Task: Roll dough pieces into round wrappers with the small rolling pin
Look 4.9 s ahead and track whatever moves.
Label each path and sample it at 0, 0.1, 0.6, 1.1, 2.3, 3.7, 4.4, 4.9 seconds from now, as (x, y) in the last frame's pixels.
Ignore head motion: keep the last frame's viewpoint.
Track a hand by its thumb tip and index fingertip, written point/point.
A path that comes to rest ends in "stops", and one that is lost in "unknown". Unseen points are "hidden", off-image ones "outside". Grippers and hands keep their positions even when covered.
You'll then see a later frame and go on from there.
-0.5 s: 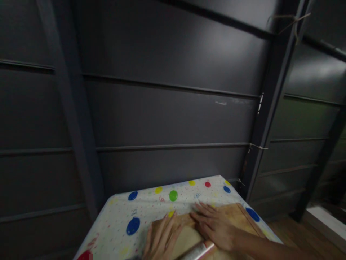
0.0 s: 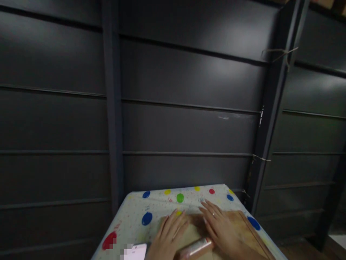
small wooden rolling pin with red and white label: (195, 249) (194, 252) (197, 251) (194, 241) (192, 234) (189, 223) (188, 225) (188, 220)
left hand: (187, 252)/(190, 224) (191, 258)/(190, 228) (176, 241)/(180, 218) (174, 227)/(179, 214) (180, 230)/(178, 214) (174, 201)/(175, 198) (175, 220)/(176, 206) (174, 211)/(175, 203)
right hand: (206, 222)/(199, 210) (206, 226)/(200, 215) (207, 235)/(199, 221) (202, 215)/(197, 206) unknown

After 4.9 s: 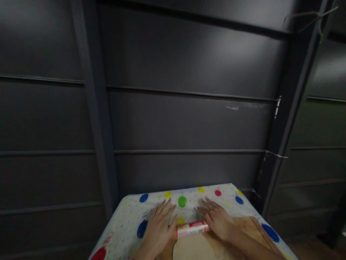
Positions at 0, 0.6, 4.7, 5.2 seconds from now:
small wooden rolling pin with red and white label: (191, 229) (190, 222) hidden outside
left hand: (175, 219)/(176, 208) (168, 213)/(176, 210) unknown
right hand: (205, 215)/(198, 210) (203, 211)/(197, 209) outside/(214, 241) (219, 240)/(212, 224)

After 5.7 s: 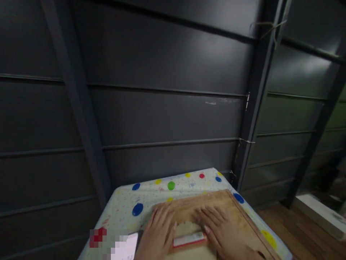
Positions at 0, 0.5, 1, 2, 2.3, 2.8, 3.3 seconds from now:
small wooden rolling pin with red and white label: (189, 240) (188, 238) (187, 230) (188, 237) (187, 231) (188, 218) (184, 213)
left hand: (172, 230)/(177, 216) (175, 228)/(176, 208) (172, 214)/(174, 197) (177, 239)/(174, 213) (172, 222)/(174, 204) (173, 202)/(173, 190) (171, 191)/(173, 185)
right hand: (206, 230)/(198, 214) (201, 225)/(194, 211) (197, 208)/(191, 200) (205, 231)/(196, 215) (200, 218)/(192, 206) (195, 198)/(189, 191) (195, 190)/(189, 186)

